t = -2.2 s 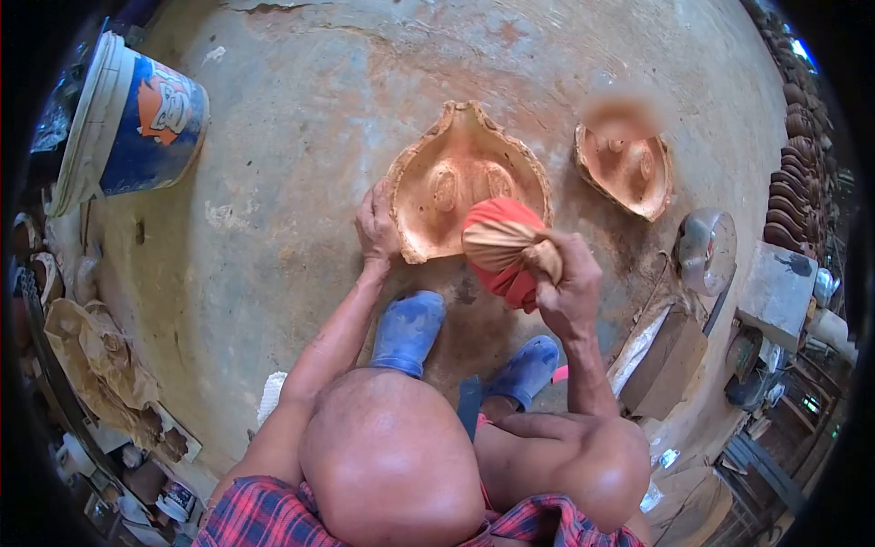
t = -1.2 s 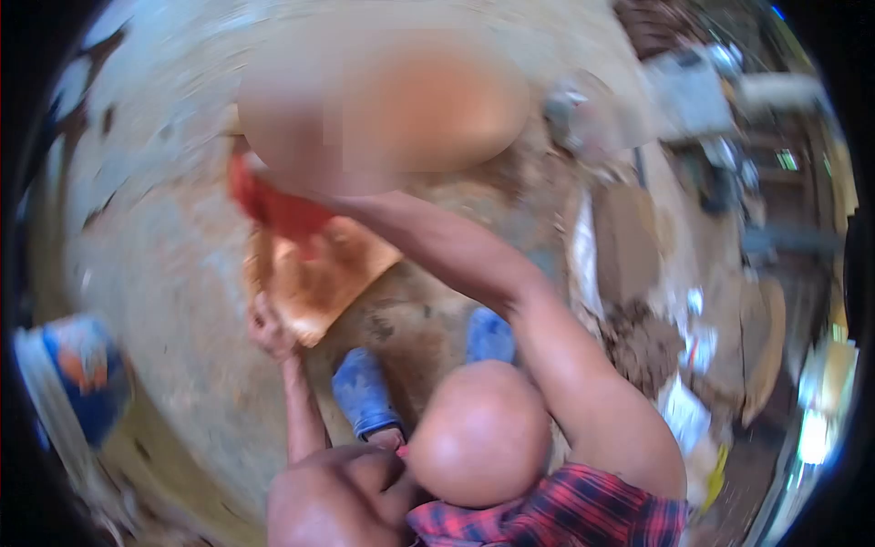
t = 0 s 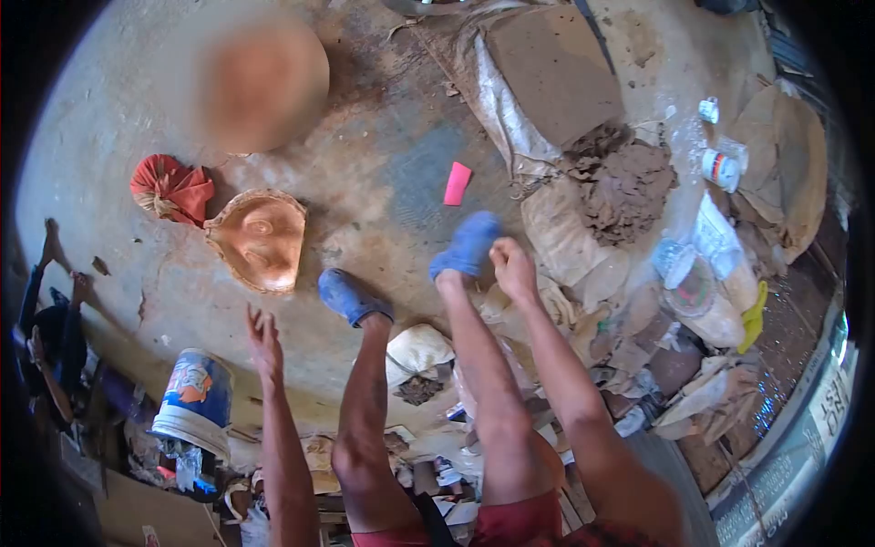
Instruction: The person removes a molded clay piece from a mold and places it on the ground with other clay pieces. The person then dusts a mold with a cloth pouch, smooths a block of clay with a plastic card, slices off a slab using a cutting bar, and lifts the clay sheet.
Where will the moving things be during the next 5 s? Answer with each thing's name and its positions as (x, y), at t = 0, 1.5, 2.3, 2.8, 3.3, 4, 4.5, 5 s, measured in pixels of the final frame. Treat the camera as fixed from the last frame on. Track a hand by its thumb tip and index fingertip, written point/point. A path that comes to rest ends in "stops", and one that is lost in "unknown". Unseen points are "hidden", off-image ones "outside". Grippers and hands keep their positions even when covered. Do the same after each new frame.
pink plastic card: (457, 183) hidden (570, 13) (495, 22) (548, 111) (571, 98) (546, 31) (557, 12)
left hand: (267, 315)/(246, 303) (604, 115)/(580, 109) (611, 58)/(583, 51) (632, 57)/(606, 50) (633, 114)/(609, 112) (656, 132)/(641, 127) stops
right hand: (491, 253)/(496, 242) outside (570, 21)/(571, 21) (520, 29)/(511, 21) (566, 115)/(551, 105) (589, 101)/(572, 94) (568, 32)/(551, 26) (581, 17)/(567, 9)

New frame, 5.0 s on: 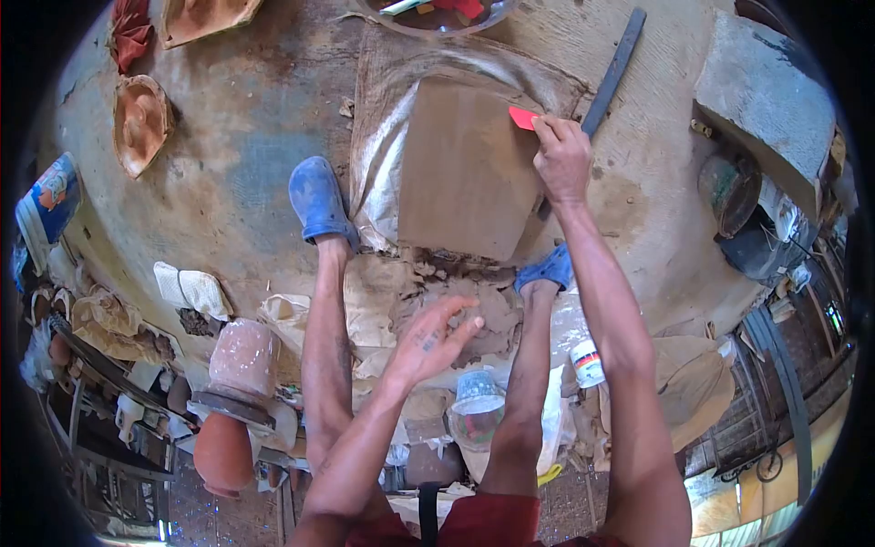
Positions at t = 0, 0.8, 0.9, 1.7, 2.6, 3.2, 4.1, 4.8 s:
pink plastic card: (524, 118) (507, 240) (477, 238) (543, 161) (334, 186) (286, 114) stops
long dark cutting bar: (603, 98) (603, 98) (603, 98) (603, 98) (603, 98) (604, 109) (664, 242) (549, 153)
left hand: (480, 322)/(472, 303) (432, 278)/(428, 260) (424, 275)/(421, 257) (415, 265)/(414, 249) (377, 250)/(373, 228) (461, 277)/(456, 261) (686, 191)/(681, 203) (538, 240)/(540, 210)
right hand: (545, 145)/(536, 124) (492, 256)/(494, 249) (468, 252)/(467, 248) (530, 156)/(528, 162) (329, 202)/(335, 191) (562, 173)/(580, 173) (604, 344)/(594, 352) (606, 296)/(632, 286)

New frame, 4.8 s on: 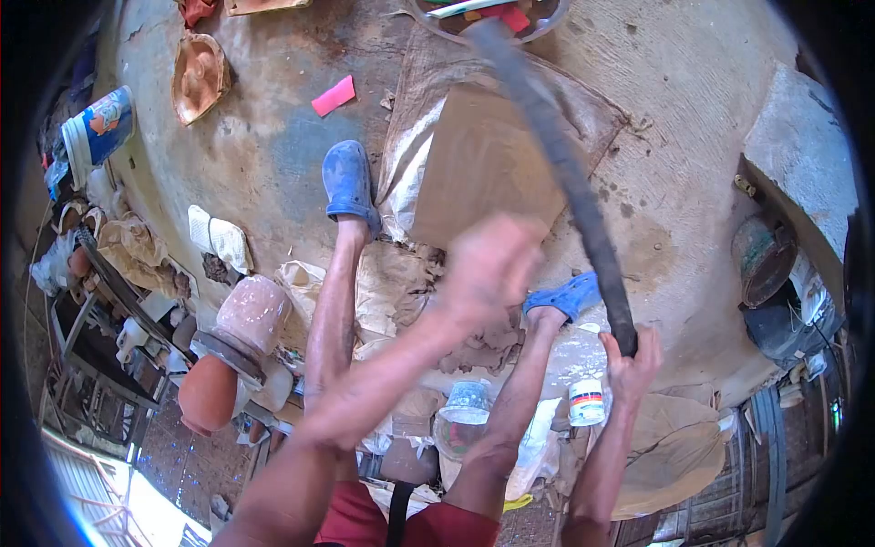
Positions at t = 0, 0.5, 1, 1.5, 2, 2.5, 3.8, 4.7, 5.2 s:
long dark cutting bar: (569, 178) (506, 121) (491, 101) (488, 96) (487, 97) (497, 110) (481, 161) (445, 261) (441, 269)
left hand: (531, 261)/(538, 231) (392, 97)/(400, 76) (366, 79)/(378, 65) (360, 67)/(382, 51) (358, 69)/(378, 54) (365, 75)/(386, 61) (366, 125)/(381, 110) (367, 224)/(376, 210) (360, 233)/(368, 220)
right hand: (599, 336)/(629, 333) (617, 188)/(631, 176) (614, 181)/(611, 148) (605, 178)/(601, 145) (598, 180)/(594, 148) (599, 190)/(596, 159) (588, 228)/(589, 211) (520, 317)/(526, 299) (506, 327)/(512, 310)

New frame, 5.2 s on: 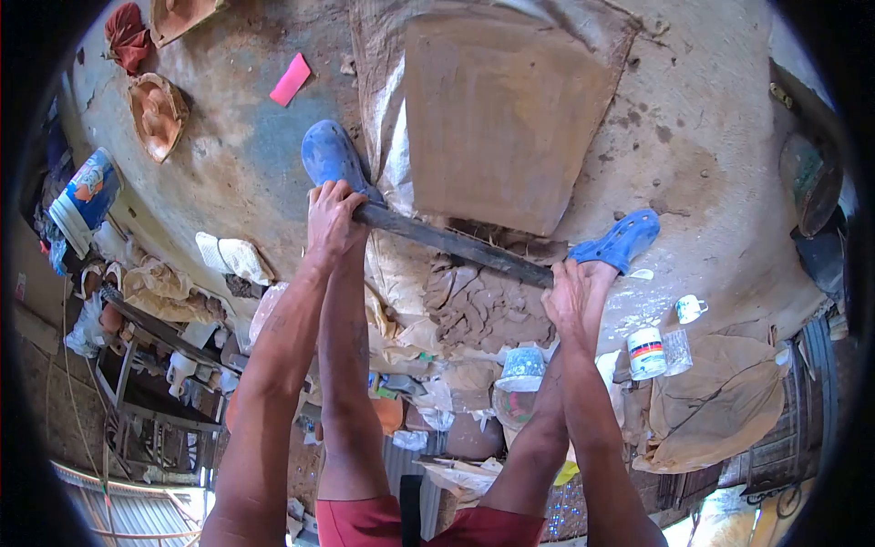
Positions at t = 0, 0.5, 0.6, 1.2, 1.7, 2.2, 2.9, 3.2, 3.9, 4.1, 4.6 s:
long dark cutting bar: (454, 243) (731, 122) (710, 86) (679, 70) stops
thin clay slab: hidden hidden hidden (504, 123) (465, 115) (530, 364) (131, 36) outside outside outside (177, 20)
left hand: (358, 220)/(362, 203) (393, 216)/(371, 191) (433, 235)/(422, 222) (464, 216)/(461, 215) (430, 227)/(452, 232) (390, 159)/(463, 123) (108, 78)/(112, 47) unknown
right hand: (549, 291)/(553, 271) (647, 256)/(658, 255) (642, 206)/(660, 205) (544, 244)/(576, 203) (496, 223)/(482, 185) outside (144, 9)/outside outside outside outside (269, 89)/(280, 63)

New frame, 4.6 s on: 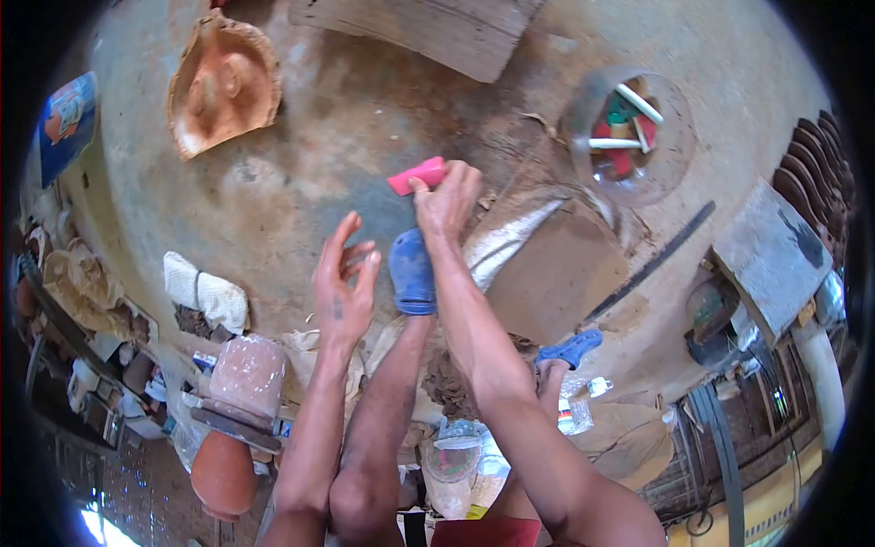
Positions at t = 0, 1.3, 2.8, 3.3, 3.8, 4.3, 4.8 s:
pink plastic card: (417, 176) (630, 282) (577, 269) (513, 335) (541, 327) (609, 273) (558, 339)
left hand: (371, 255)/(345, 212) (554, 382)/(547, 354) (516, 364)/(508, 341) (526, 360)/(517, 336) (531, 365)/(522, 344) (544, 369)/(533, 348) (534, 363)/(526, 340)
right hand: (415, 179)/(449, 167) (633, 281)/(637, 273) (585, 287)/(585, 271) (520, 350)/(520, 336) (547, 341)/(547, 328) (615, 290)/(616, 280) (557, 356)/(560, 346)

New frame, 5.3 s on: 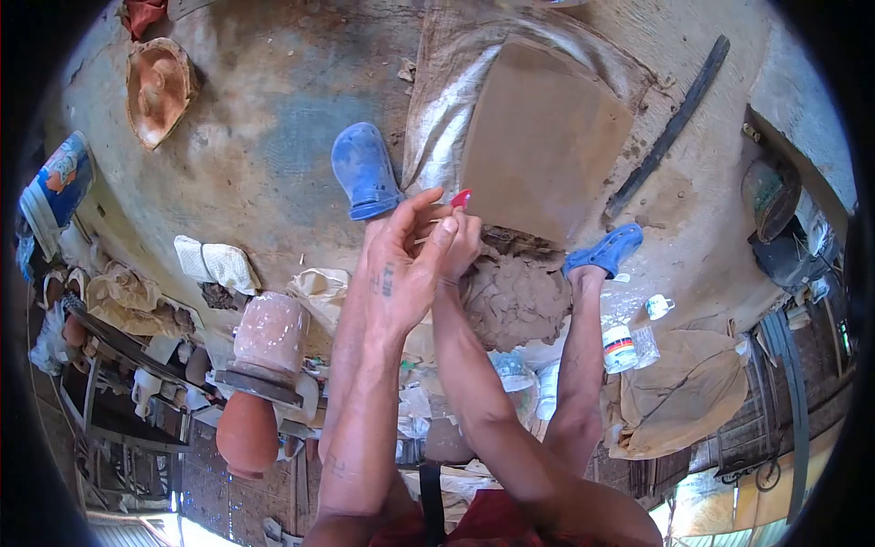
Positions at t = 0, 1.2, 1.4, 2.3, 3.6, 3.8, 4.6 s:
pink plastic card: (461, 200) (649, 125) (608, 89) (478, 198) (408, 17) stops
long dark cutting bar: (670, 131) (670, 131) (670, 131) (670, 131) (738, 219) (746, 234) (768, 255)
left hand: (445, 223)/(434, 196) (454, 220)/(444, 188) (453, 220)/(444, 187) (431, 218)/(422, 185) (707, 189)/(692, 165) (749, 161)/(736, 146) (714, 297)/(708, 303)
right hand: (443, 220)/(452, 210) (641, 126)/(639, 130) (595, 99)/(597, 97) (486, 222)/(482, 201) (687, 261)/(687, 242) (684, 304)/(687, 286) (700, 332)/(707, 315)

